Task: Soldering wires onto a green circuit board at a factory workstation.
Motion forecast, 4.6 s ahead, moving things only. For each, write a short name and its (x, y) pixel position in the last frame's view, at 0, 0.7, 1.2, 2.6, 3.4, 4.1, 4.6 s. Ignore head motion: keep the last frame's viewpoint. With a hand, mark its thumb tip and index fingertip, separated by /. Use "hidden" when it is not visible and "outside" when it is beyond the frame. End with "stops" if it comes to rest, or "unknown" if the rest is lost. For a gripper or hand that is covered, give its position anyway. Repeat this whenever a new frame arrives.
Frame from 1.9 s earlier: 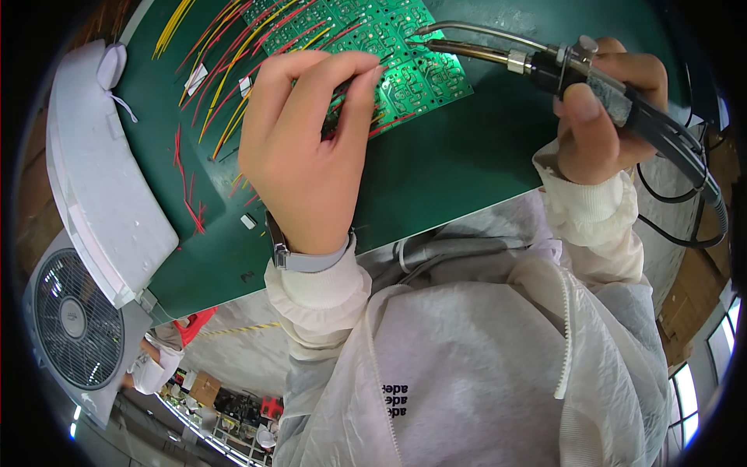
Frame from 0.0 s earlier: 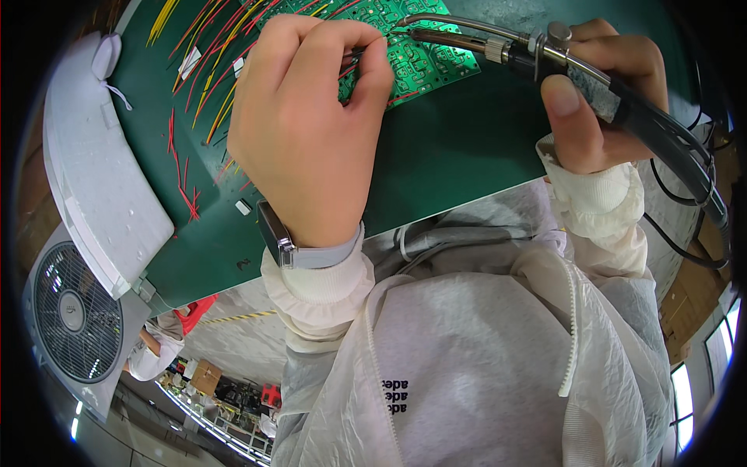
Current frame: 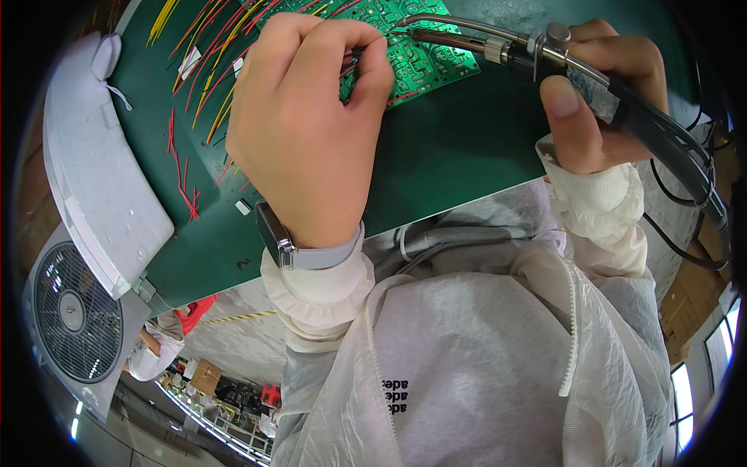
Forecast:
soldering iron with solder feed tube: (551, 63) (550, 66) (553, 64) (602, 32) (605, 28) (577, 81) (568, 81)
thin black wire: (351, 55) (359, 51) (360, 51) (312, 80) hidden hidden hidden
thin black wire: hidden hidden hidden hidden (398, 67) (354, 72) (353, 74)
left hand: (370, 48)/(369, 35) (380, 44)/(378, 32) (383, 41)/(381, 29) (179, 106)/(191, 88) (392, 90)/(382, 68) (372, 58)/(367, 55) (375, 64)/(372, 55)
right hand: (545, 91)/(582, 54) (541, 92)/(586, 51) (548, 87)/(588, 45) (618, 54)/(637, 46) (617, 35)/(639, 41) (588, 109)/(611, 66) (573, 103)/(601, 61)

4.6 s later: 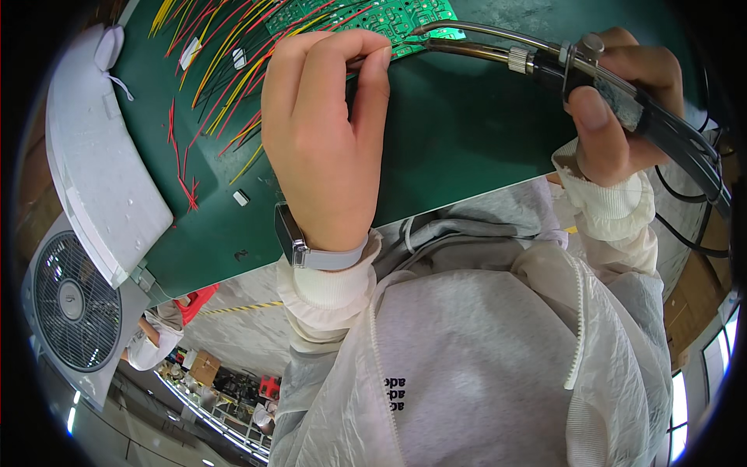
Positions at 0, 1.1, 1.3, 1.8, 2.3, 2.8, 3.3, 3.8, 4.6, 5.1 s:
soldering iron with solder feed tube: (574, 76) (568, 83) (567, 82) (568, 83) (572, 81) (613, 62) (606, 56) (605, 56) (619, 55) hidden
green circuit board: (356, 7) (356, 7) (356, 7) (356, 7) (356, 7) (356, 7) (356, 7) (356, 7) outside (333, 12)
thin black wire: (354, 64) (360, 58) (361, 58) (366, 56) (367, 54) (353, 64) (331, 81) (309, 99) hidden hidden
left hand: (377, 55)/(374, 46) (380, 52)/(375, 41) (385, 52)/(380, 41) (401, 55)/(393, 43) (392, 54)/(387, 43) (374, 61)/(368, 51) (314, 59)/(318, 31) (324, 139)/(301, 115) unknown
right hand: (578, 99)/(608, 58) (568, 109)/(605, 58) (570, 115)/(604, 57) (565, 113)/(605, 61) (571, 108)/(609, 67) (625, 87)/(638, 61) (610, 69)/(628, 46) (610, 68)/(629, 48) (606, 48)/(635, 43) unknown

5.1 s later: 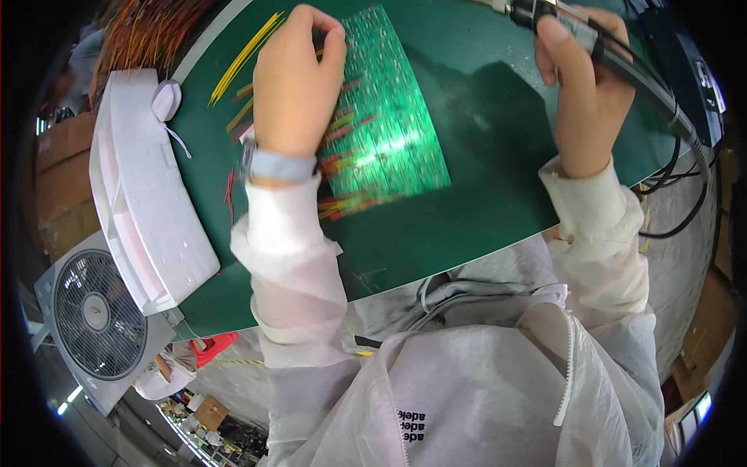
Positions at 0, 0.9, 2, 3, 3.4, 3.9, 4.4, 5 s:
soldering iron with solder feed tube: (551, 19) (500, 49) (487, 61) (485, 77) (517, 41) outside (463, 1) (491, 19)
green circuit board: (364, 114) (367, 135) stops
thin black wire: hidden (355, 72) (355, 74) (384, 63) (364, 75) (336, 87) stops
thin yellow wire: hidden hidden hidden hidden hidden hidden (272, 23) (325, 80)
left hand: (342, 31)/(331, 26) (370, 70)/(364, 61) (382, 66)/(376, 57) (369, 73)/(367, 67) (370, 71)/(366, 68) (263, 26)/(254, 17) (270, 27)/(263, 25) (340, 72)/(332, 68)
right hand: (542, 21)/(555, 14) (494, 58)/(529, 49) (480, 75)/(517, 56) (478, 93)/(504, 57) (521, 59)/(534, 37) outside outside (473, 16)/(502, 15)

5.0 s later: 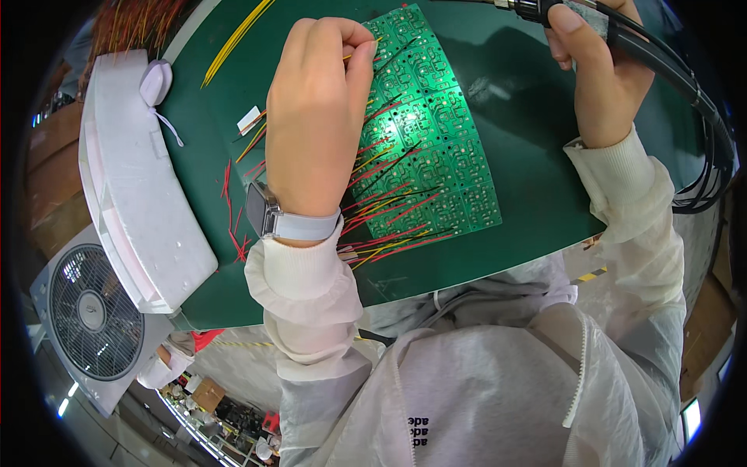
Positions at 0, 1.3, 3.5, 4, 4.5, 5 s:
soldering iron with solder feed tube: (560, 12) (521, 38) (511, 40) (618, 19) hidden hidden
thin yellow wire: (349, 55) (344, 57) (346, 56) (332, 71) stops
left hand: (369, 46)/(360, 41) (373, 50)/(361, 44) (378, 50)/(366, 44) (349, 53)/(340, 39) outside outside
right hand: (544, 5)/(569, 10) (515, 55)/(545, 41) (508, 57)/(539, 34) unknown

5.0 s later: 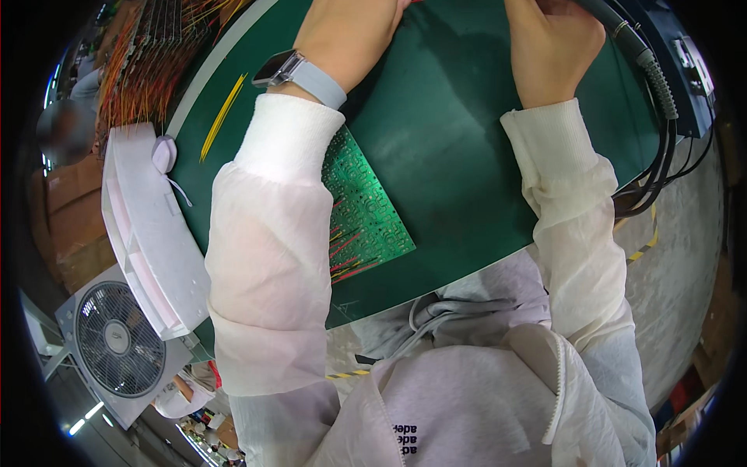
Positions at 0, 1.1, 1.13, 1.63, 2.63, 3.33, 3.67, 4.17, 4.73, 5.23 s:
soldering iron with solder feed tube: (595, 9) (398, 76) (399, 76) (400, 77) (390, 85) (413, 62) (414, 58) (413, 61) (439, 117) (424, 126)
thin red wire: (410, 2) (281, 130) (281, 130) (279, 138) (280, 135) (283, 134) (282, 140) stops
thin yellow wire: hidden hidden hidden hidden hidden hidden hidden (224, 111) (302, 171) (303, 171)
left hand: (405, 3)/outside (297, 123)/(287, 121) (296, 123)/(287, 121) (301, 126)/(293, 124) (302, 125)/(294, 123) (304, 125)/(295, 120) (230, 102)/(221, 97) (215, 96)/(212, 91) (314, 164)/(307, 158) (317, 163)/(310, 158)
right hand: outside (398, 87)/(425, 65) (397, 87)/(424, 67) (394, 85)/(425, 64) (384, 94)/(412, 74) (380, 52)/(416, 48) (396, 54)/(423, 50) (395, 58)/(421, 48) (446, 126)/(454, 92) (429, 137)/(437, 103)

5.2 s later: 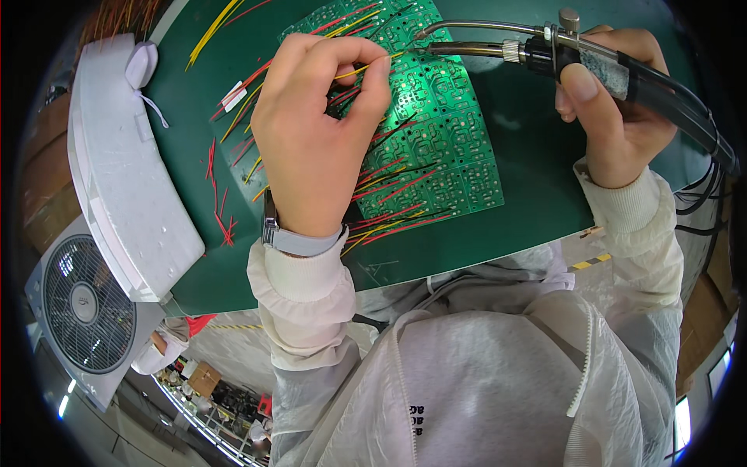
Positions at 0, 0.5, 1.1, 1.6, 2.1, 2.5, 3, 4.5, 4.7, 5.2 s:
soldering iron with solder feed tube: (560, 58) (557, 60) (553, 71) (550, 73) (573, 64) (606, 33) (595, 44) (549, 51) stops
thin yellow wire: (347, 75) (348, 74) (348, 73) (348, 73) (348, 73) (338, 90) stops
thin red wire: (259, 5) (259, 5) (259, 5) (259, 5) (259, 5) (259, 5) (336, 23) (345, 61) stops
right hand: (569, 74)/(581, 42) (566, 75)/(576, 43) (551, 92)/(572, 48) (550, 96)/(574, 46) (576, 83)/(593, 43) (612, 48)/(626, 24) (604, 66)/(624, 38) (548, 75)/(577, 54) (543, 76)/(575, 58) (542, 60)/(575, 43)

